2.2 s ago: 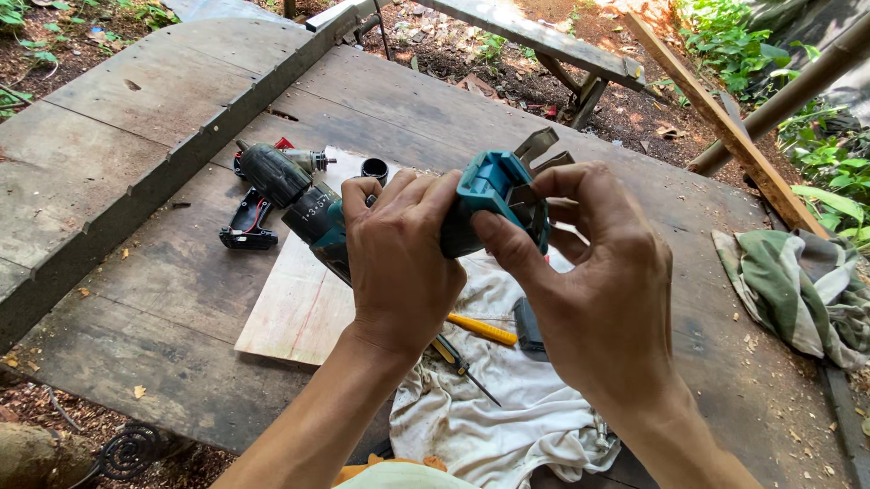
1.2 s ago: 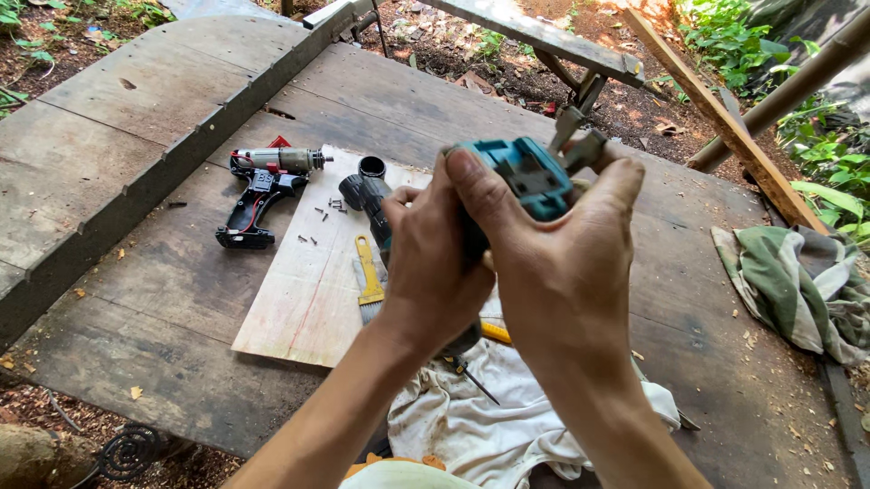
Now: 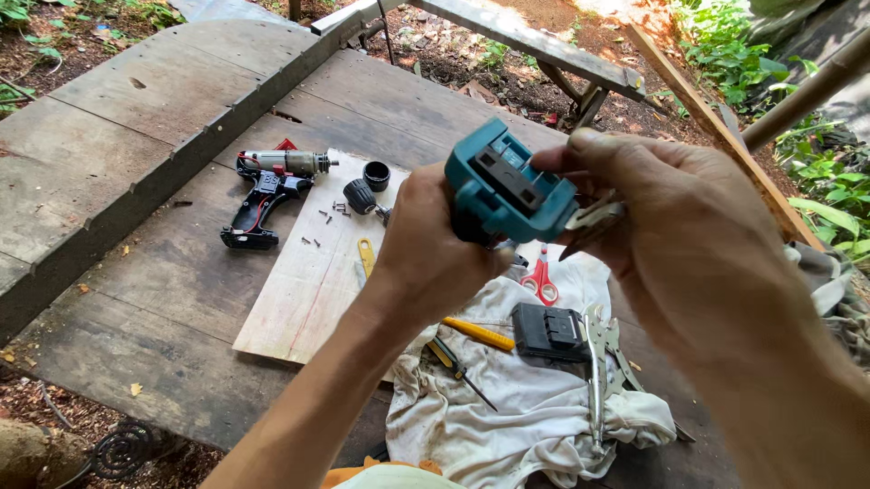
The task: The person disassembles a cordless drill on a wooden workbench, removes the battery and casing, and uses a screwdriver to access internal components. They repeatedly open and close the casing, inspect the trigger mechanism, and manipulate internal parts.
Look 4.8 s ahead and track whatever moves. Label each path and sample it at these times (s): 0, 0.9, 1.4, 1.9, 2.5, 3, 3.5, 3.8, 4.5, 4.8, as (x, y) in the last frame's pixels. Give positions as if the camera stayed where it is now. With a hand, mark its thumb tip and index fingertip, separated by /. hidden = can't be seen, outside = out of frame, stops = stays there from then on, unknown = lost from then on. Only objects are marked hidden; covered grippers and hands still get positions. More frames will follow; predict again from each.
teal and black cordless drill: (487, 201) (452, 231) (466, 236) (471, 242) (474, 245) (472, 255) (470, 269) (474, 275) (470, 286) (466, 285)
left hand: (511, 236)/(516, 217) (517, 217)/(482, 215) (541, 247)/(507, 234) (529, 243)/(495, 243) (537, 247)/(536, 230) (517, 248)/(503, 208) (504, 218)/(507, 218) (527, 240)/(513, 209) (497, 231)/(493, 207) (493, 235)/(488, 208)
right hand: (598, 130)/(550, 166) (503, 193)/(496, 210) (518, 190)/(490, 165) (498, 258)/(487, 200) (522, 196)/(485, 152) (500, 281)/(489, 157) (529, 198)/(484, 139) (513, 162)/(475, 153) (489, 152)/(454, 166) (476, 153)/(454, 138)

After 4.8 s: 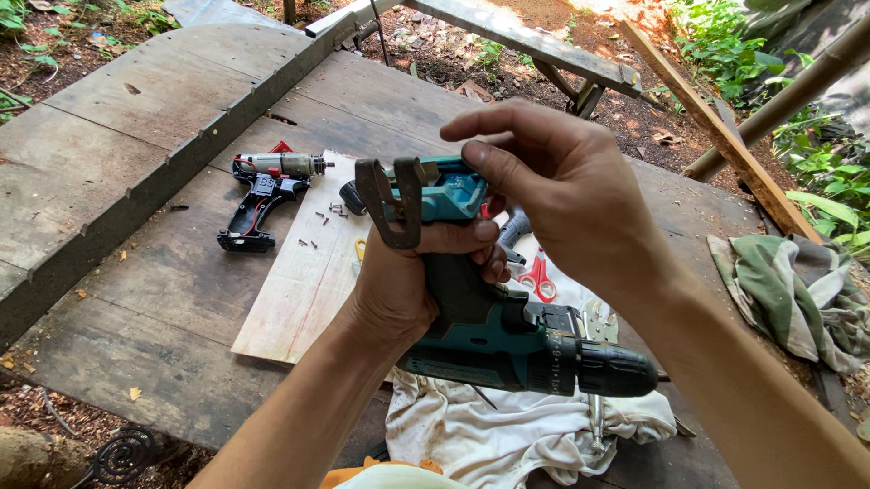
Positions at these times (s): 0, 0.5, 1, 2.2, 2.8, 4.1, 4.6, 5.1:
teal and black cordless drill: (462, 283) (451, 265) (440, 245) (445, 203) (495, 231) (511, 213) (514, 210) (509, 217)
left hand: (488, 233)/(483, 206) (487, 228)/(487, 205) (481, 203)/(465, 191) (466, 193)/(463, 159) (475, 256)/(505, 187) (457, 218)/(431, 164) (471, 218)/(465, 186) (447, 203)/(449, 153)
right hand: (470, 151)/(448, 136) (475, 174)/(455, 156) (492, 199)/(471, 192) (521, 209)/(466, 243) (509, 198)/(487, 203) (550, 162)/(523, 178) (555, 169)/(518, 188) (538, 192)/(511, 207)

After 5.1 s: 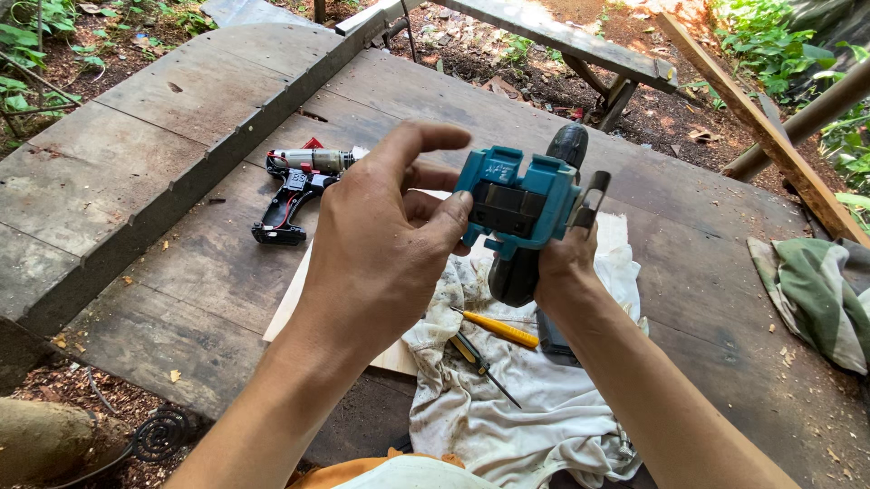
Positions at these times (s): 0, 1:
teal and black cordless drill: (527, 211) (500, 221)
left hand: (464, 195)/(467, 145) (420, 221)/(430, 143)
right hand: (558, 186)/(530, 202) (511, 199)/(490, 216)

